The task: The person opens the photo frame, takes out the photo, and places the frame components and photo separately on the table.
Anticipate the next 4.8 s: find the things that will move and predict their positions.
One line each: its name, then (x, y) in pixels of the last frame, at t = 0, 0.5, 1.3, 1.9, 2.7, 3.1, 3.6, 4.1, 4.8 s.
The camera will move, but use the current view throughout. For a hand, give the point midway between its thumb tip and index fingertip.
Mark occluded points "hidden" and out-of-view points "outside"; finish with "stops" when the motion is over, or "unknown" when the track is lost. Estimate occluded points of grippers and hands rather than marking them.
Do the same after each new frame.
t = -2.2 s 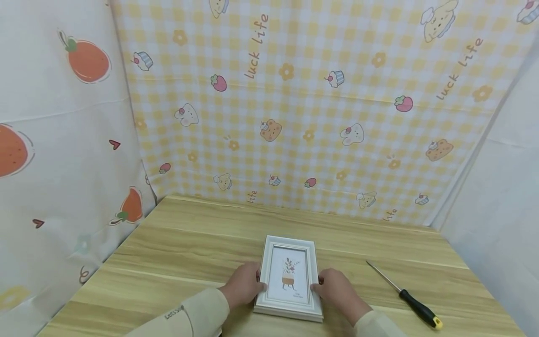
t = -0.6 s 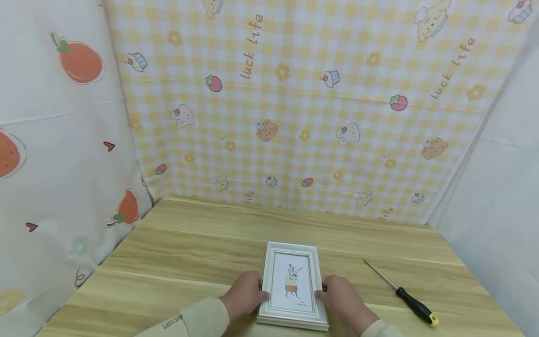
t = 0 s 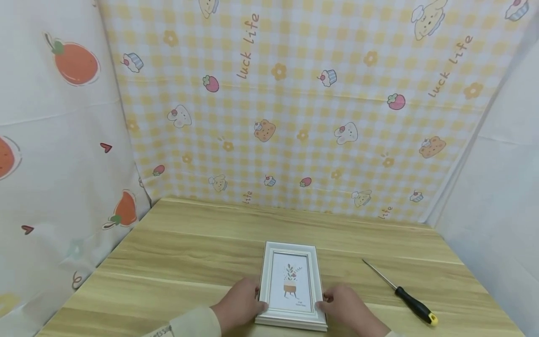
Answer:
white picture frame: (291, 285) (291, 284) (291, 278) (290, 256) (289, 240) (289, 236) (288, 231) (288, 228) (287, 225)
left hand: (264, 305) (265, 309) (263, 303) (259, 283) (258, 262) (260, 256) (260, 249) (260, 245) (259, 240)
right hand: (318, 311) (314, 315) (314, 310) (315, 288) (313, 268) (312, 262) (311, 255) (310, 251) (308, 245)

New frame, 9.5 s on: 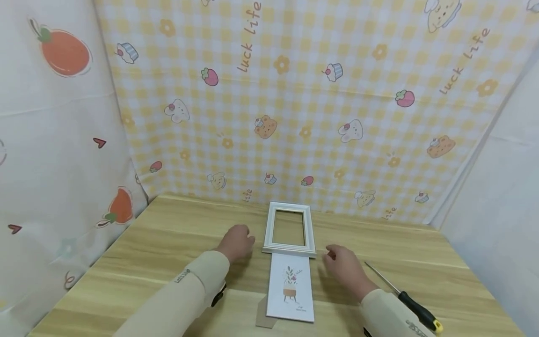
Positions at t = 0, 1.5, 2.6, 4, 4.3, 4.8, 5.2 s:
left hand: (247, 238) (263, 288) (270, 288) (274, 283) (273, 282) (268, 285) (259, 284)
right hand: (324, 254) (314, 292) (310, 294) (308, 287) (308, 287) (306, 285) (300, 284)

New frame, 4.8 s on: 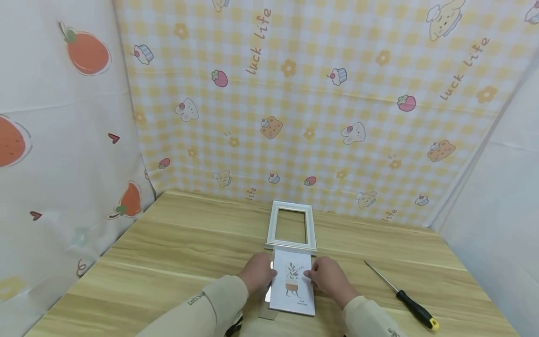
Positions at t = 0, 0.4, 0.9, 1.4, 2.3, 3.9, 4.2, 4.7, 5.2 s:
clear cover sheet: (289, 280) (283, 278) (271, 277) (257, 277) (243, 284) stops
left hand: (270, 278) (261, 277) (251, 276) (237, 273) (223, 281) (223, 289) stops
right hand: (307, 279) (301, 278) (289, 277) (274, 277) (258, 286) stops

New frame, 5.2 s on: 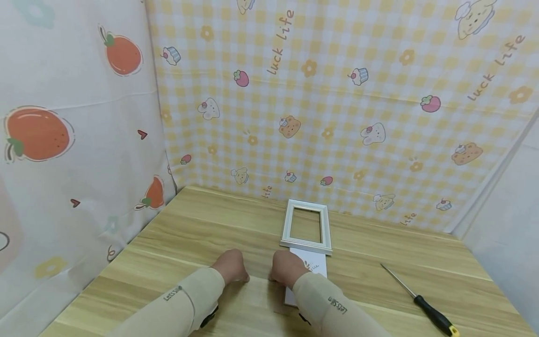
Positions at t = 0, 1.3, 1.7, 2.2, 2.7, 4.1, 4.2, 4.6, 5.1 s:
potted plant photo: (308, 268) (308, 268) (308, 268) (308, 268) (308, 268) (325, 284) (325, 284) (324, 282) (324, 277)
left hand: (240, 278) (250, 266) (255, 261) (261, 265) (271, 273) (284, 283) (285, 283) stops
right hand: (274, 280) (289, 264) (299, 264) (316, 269) (329, 275) (330, 292) (330, 291) (329, 291) (326, 289)

